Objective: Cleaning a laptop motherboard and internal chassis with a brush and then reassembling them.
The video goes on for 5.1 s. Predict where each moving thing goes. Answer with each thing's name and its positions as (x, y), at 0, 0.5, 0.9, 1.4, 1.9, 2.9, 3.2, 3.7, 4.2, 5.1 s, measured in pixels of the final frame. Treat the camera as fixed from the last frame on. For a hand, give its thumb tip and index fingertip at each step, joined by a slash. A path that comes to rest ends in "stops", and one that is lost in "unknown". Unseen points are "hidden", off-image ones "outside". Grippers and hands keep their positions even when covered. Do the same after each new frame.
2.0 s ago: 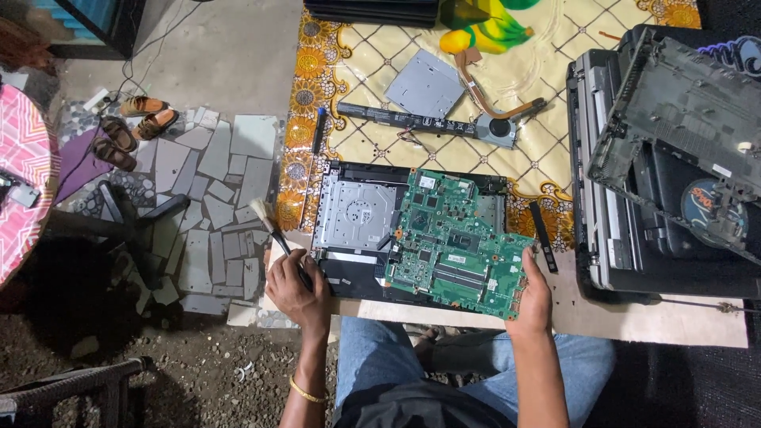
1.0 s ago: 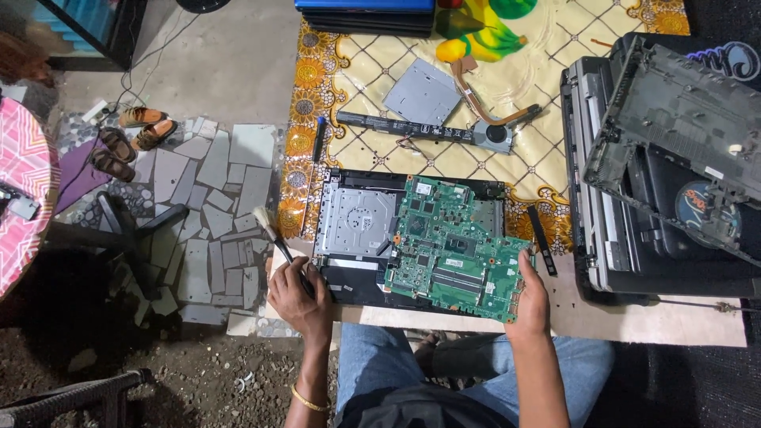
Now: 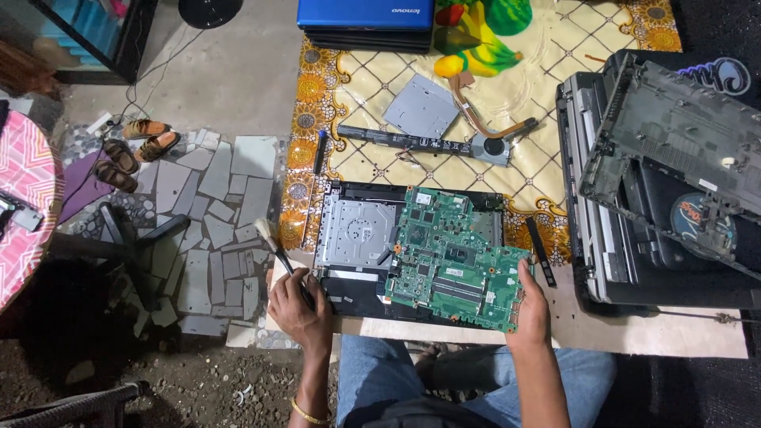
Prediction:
green laptop motherboard: (454, 260) (456, 261) (458, 258) (467, 249) (463, 242) (444, 251) (442, 253) (441, 256) (458, 247) (482, 236)
black-handled paintbrush: (283, 259) (283, 259) (308, 271) (392, 307) (456, 355) (444, 297) (469, 328) (478, 305) (452, 351) (386, 286)
left hand: (312, 278)/(310, 272) (312, 277)/(309, 271) (317, 298)/(315, 280) (386, 339)/(389, 314) (451, 379)/(456, 365) (423, 322)/(429, 323) (454, 346)/(467, 340) (465, 340)/(473, 327) (439, 363)/(446, 361) (378, 319)/(383, 299)
right hand: (522, 261)/(509, 254) (525, 262)/(512, 255) (529, 267)/(509, 257) (537, 266)/(520, 251) (535, 270)/(526, 256) (539, 265)/(508, 251) (538, 268)/(507, 262) (540, 262)/(500, 261) (532, 293)/(536, 253) (569, 258)/(542, 233)

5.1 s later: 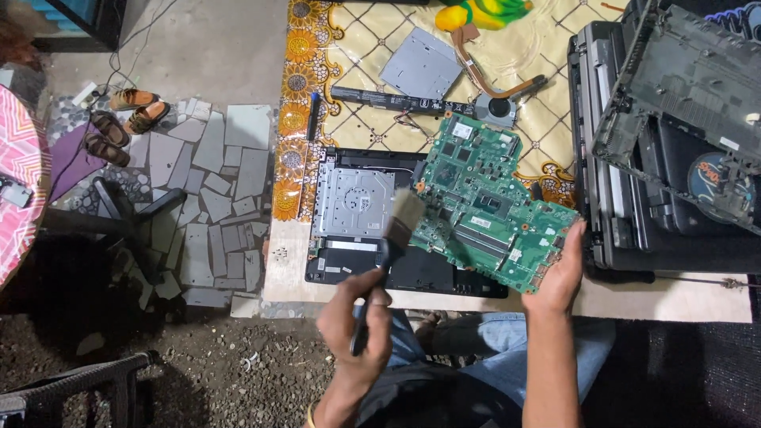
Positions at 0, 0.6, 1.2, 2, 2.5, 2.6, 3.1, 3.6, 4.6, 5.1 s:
green laptop motherboard: (487, 207) (496, 202) (485, 217) (463, 237) (452, 226) (446, 227) (444, 228) (451, 226) (474, 225) (473, 200)
black-handled paintbrush: (385, 262) (387, 273) (390, 271) (414, 242) (480, 280) (492, 290) (479, 307) (472, 323) (455, 333) (470, 295)
left hand: (378, 296)/(382, 275) (384, 298)/(391, 287) (373, 286)/(383, 280) (410, 282)/(415, 278) (470, 328)/(474, 312) (481, 333)/(488, 320) (471, 338)/(474, 331) (472, 355)/(469, 351) (452, 325)/(447, 334) (463, 322)/(466, 328)
right hand: (580, 228)/(552, 202) (594, 231)/(567, 201) (583, 236)/(555, 210) (556, 243)/(528, 228) (561, 231)/(512, 227) (562, 231)/(514, 234) (514, 278)/(523, 233) (530, 232)/(524, 265) (562, 240)/(524, 233) (509, 260)/(554, 236)

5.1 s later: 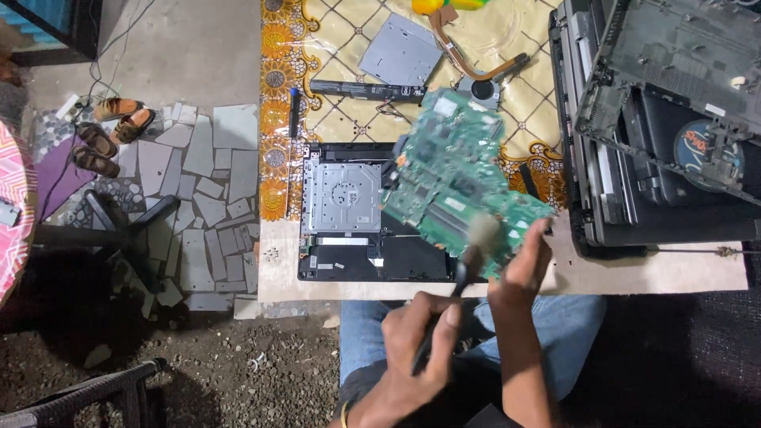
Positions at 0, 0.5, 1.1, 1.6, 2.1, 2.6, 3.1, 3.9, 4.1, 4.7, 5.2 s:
green laptop motherboard: (461, 190) (492, 182) (506, 182) (505, 180) (500, 177) (507, 169) (507, 173) (468, 187) (441, 211) (461, 218) (477, 222)
black-handled paintbrush: (458, 285) (447, 302) (466, 292) (419, 255) (470, 287) (446, 275) (389, 239) (473, 318) (421, 223) (444, 267) (404, 243)
left hand: (452, 313)/(456, 319) (429, 335)/(434, 332) (476, 327)/(457, 317) (411, 278)/(415, 285) (464, 310)/(468, 317) (432, 301)/(434, 316) (379, 276)/(393, 280) (474, 327)/(463, 346) (421, 262)/(422, 262) (445, 286)/(432, 302) (415, 273)/(409, 286)
right hand: (501, 248)/(544, 221) (585, 237)/(549, 205) (583, 253)/(557, 215) (592, 251)/(569, 215) (586, 243)/(561, 205) (591, 230)/(562, 193) (586, 211)/(574, 191) (548, 217)/(527, 185) (528, 230)/(500, 220) (545, 241)/(522, 228) (563, 240)/(535, 221)

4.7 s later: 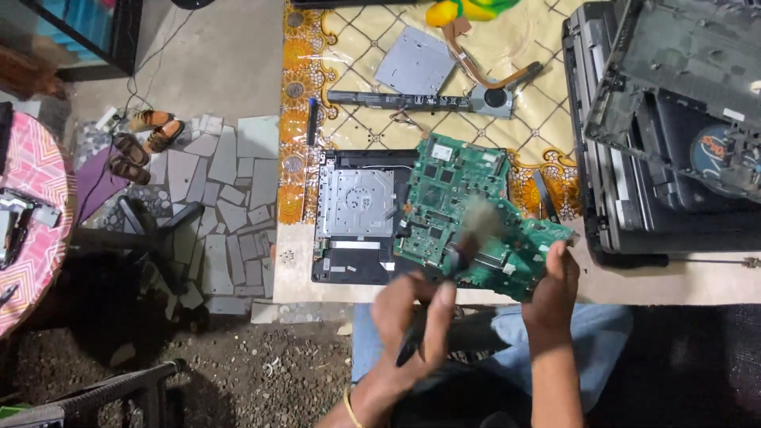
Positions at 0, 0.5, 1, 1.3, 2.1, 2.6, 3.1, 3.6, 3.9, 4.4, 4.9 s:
green laptop motherboard: (473, 221) (489, 226) (477, 237) (469, 239) (452, 242) (457, 240) (467, 228) (472, 227) (464, 227) (501, 248) (488, 298)
black-handled paintbrush: (448, 271) (407, 247) (401, 246) (397, 255) (436, 302) (425, 279) (423, 261) (404, 252) (486, 323) (339, 229) (357, 228)
left hand: (449, 290)/(437, 305) (420, 276)/(415, 289) (407, 268)/(403, 283) (393, 270)/(388, 297) (429, 315)/(414, 340) (400, 285)/(416, 277) (411, 296)/(418, 283) (404, 301)/(405, 288) (477, 354)/(484, 345) (345, 252)/(352, 235) (377, 257)/(372, 242)
right hand: (560, 245)/(536, 232) (578, 244)/(550, 224) (563, 250)/(531, 236) (548, 252)/(540, 258) (531, 245)/(509, 249) (537, 242)/(507, 230) (556, 239)/(526, 233) (563, 240)/(530, 223) (525, 266)/(543, 242) (589, 255)/(560, 243) (564, 286)/(551, 302)

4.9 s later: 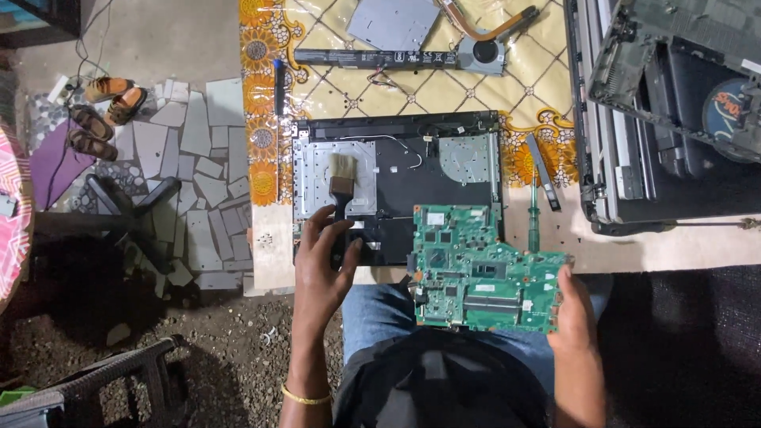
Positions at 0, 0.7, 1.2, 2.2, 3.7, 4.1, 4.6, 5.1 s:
green laptop motherboard: (482, 273) (506, 389) (539, 338) (478, 206) (468, 209) stops
green screwdriver: (534, 212) (534, 212) (536, 193) (439, 257) (442, 247) (446, 248) (451, 249) (461, 250)
left hand: (361, 243)/(355, 226) (509, 273)/(498, 259) (543, 232)/(544, 225) (423, 274)/(420, 249) (426, 273)/(425, 252) (428, 271)/(429, 252) (438, 271)/(437, 255) (439, 275)/(436, 257)
right hand: (562, 260)/(547, 276) (611, 359)/(564, 348) (651, 338)/(624, 314) (548, 229)/(547, 224) (541, 232)/(537, 227) (542, 230)/(541, 228) (539, 221)/(544, 246) (540, 228)/(536, 223)

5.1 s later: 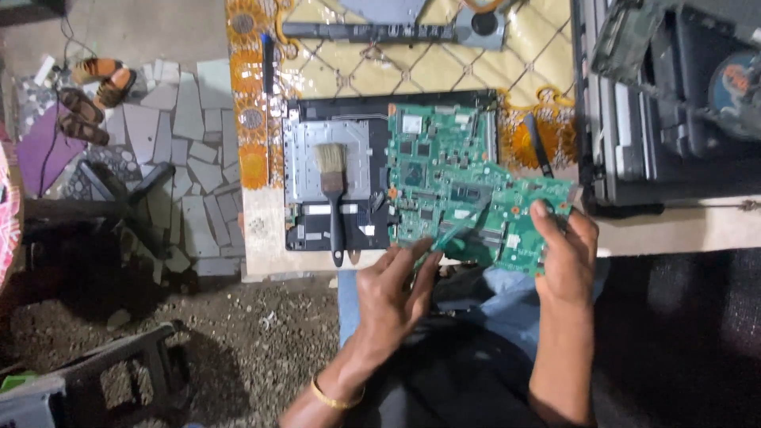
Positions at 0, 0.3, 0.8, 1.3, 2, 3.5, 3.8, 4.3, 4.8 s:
green laptop motherboard: (467, 194) (470, 184) (467, 186) (468, 184) (476, 177) (480, 178) (477, 177) (468, 176) (468, 176)
left hand: (436, 260)/(433, 241) (440, 262)/(438, 244) (441, 259)/(440, 241) (442, 255)/(439, 243) (450, 252)/(446, 237) (452, 258)/(449, 242) (454, 254)/(452, 241) (451, 257)/(448, 250) (451, 257)/(448, 250)
right hand: (540, 211)/(536, 206) (546, 208)/(545, 197) (542, 210)/(540, 204) (540, 211)/(546, 205) (550, 204)/(554, 199) (553, 206)/(555, 198) (552, 204)/(552, 196) (545, 204)/(546, 197) (545, 205)/(543, 201)

